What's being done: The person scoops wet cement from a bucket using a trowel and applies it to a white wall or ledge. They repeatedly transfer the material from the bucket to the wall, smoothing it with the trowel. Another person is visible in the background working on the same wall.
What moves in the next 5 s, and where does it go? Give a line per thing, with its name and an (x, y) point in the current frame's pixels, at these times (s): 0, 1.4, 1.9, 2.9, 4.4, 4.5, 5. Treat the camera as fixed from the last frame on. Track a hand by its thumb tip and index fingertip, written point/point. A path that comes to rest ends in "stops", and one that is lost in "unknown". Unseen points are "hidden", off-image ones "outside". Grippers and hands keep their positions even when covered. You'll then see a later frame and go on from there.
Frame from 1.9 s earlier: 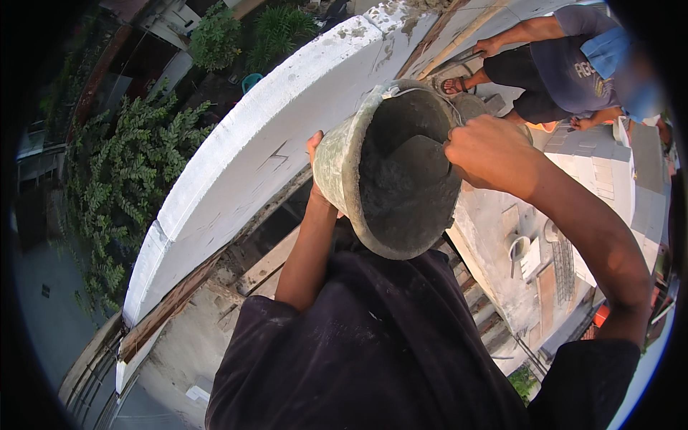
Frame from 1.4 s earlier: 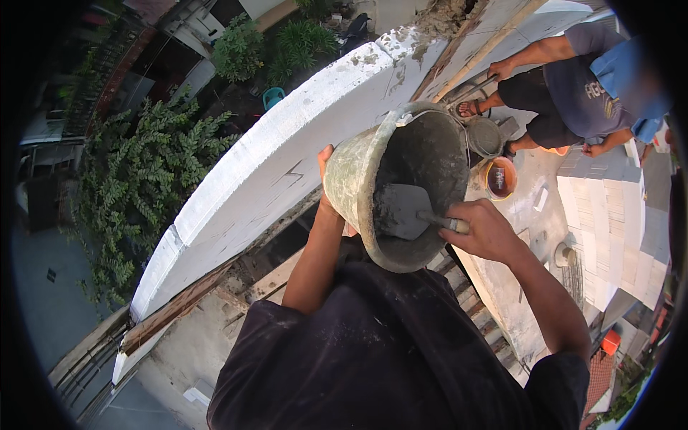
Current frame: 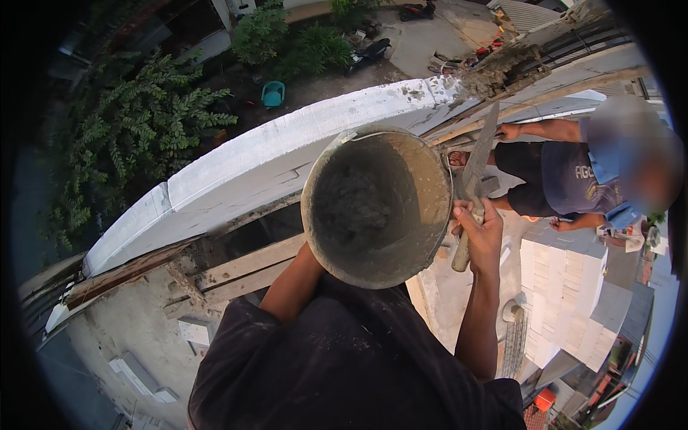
left hand: (343, 183)/(369, 176) (395, 197)/(386, 214) (401, 202)/(389, 195) (475, 173)/(473, 155) (277, 40)/(259, 24) (191, 57)/(186, 44) (100, 318)/(98, 304)
right hand: (458, 207)/(460, 200) (427, 242)/(435, 239) (426, 295)/(433, 285) (467, 254)/(480, 225) (453, 250)/(464, 226) (465, 244)/(475, 215) (470, 164)/(468, 148)

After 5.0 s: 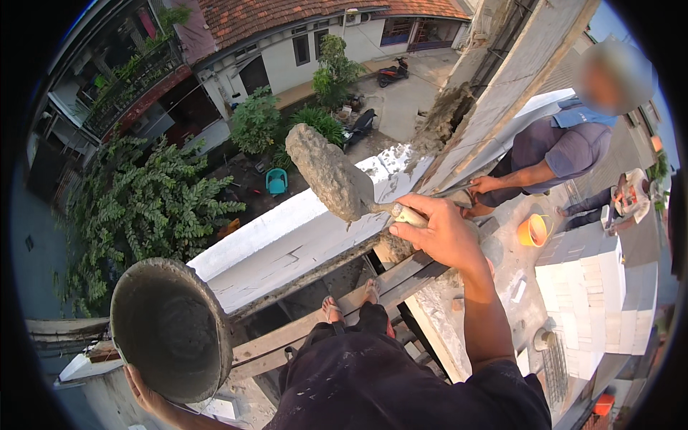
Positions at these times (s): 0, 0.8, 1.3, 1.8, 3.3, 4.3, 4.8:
left hand: (130, 366)/(128, 357) (211, 353)/(208, 347) (189, 383)/(177, 376) (307, 265)/(301, 254) (325, 256)/(323, 247) (297, 282)/(292, 277) (293, 293)/(288, 288)
right hand: (398, 224)/(400, 210) (365, 297)/(357, 279) (317, 334)/(296, 314) (398, 299)/(381, 277) (408, 339)/(409, 321) (428, 174)/(422, 182) (447, 147)/(438, 151)

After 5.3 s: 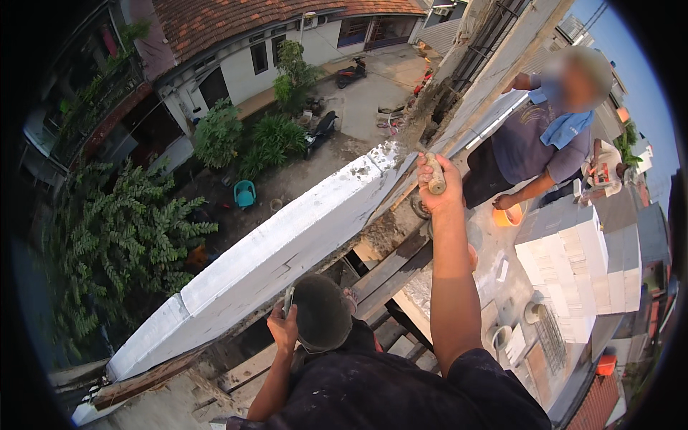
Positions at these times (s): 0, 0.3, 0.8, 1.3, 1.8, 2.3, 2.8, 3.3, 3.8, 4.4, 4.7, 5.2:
left hand: (294, 305)/(286, 302) (295, 304)/(287, 300) (292, 308)/(284, 305) (293, 301)/(284, 298) (287, 306)/(278, 301) (293, 304)/(283, 300) (297, 302)/(291, 296) (286, 316)/(278, 315) (291, 309)/(284, 309) (285, 313)/(278, 312) (292, 309)/(285, 309) (296, 309)/(288, 309)
right hand: (436, 154)/(425, 154) (434, 145)/(426, 145) (425, 146)/(418, 145) (397, 154)/(389, 153) (394, 155)/(387, 154) (406, 150)/(399, 149) (459, 106)/(452, 95) (447, 96)/(446, 86) (450, 82)/(451, 82) (455, 86)/(455, 85) (455, 97)/(455, 98) (442, 109)/(443, 108)

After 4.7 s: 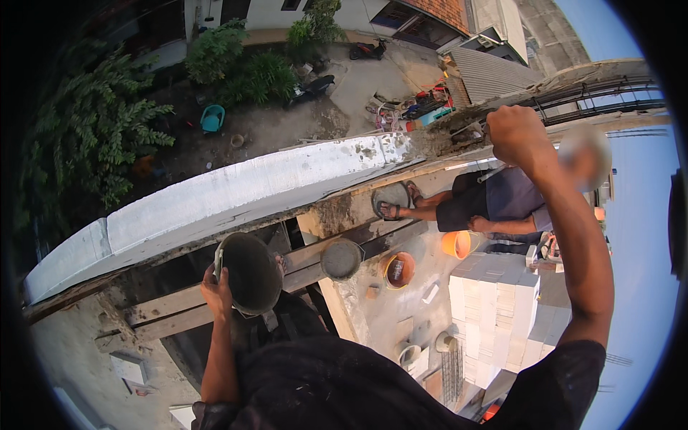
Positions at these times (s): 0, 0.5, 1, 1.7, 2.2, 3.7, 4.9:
left hand: (224, 268)/(215, 265) (227, 269)/(218, 265) (228, 267)/(220, 262) (231, 268)/(222, 263) (235, 263)/(226, 258) stops
right hand: (502, 133)/(501, 134) (475, 133)/(476, 133) (491, 121)/(491, 121) (500, 115)/(504, 117) (480, 122)/(481, 121) (475, 124)/(475, 120) (485, 123)/(483, 121)

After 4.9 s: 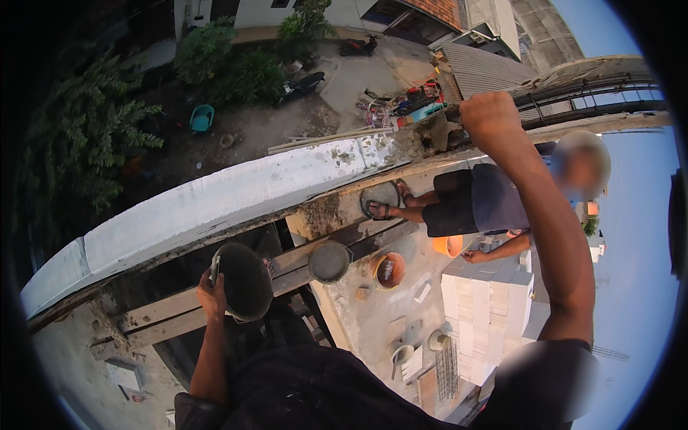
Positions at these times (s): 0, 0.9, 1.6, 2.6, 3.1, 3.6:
left hand: (221, 274)/(212, 269) (220, 273)/(210, 268) (274, 259)/(271, 243) (345, 327)/(356, 309) (286, 277)/(286, 253) (221, 262)/(218, 248)
right hand: (477, 122)/(474, 120) (502, 98)/(496, 92) (335, 327)/(342, 307) (310, 363)/(323, 352) (310, 374)/(295, 362) (338, 366)/(336, 343)

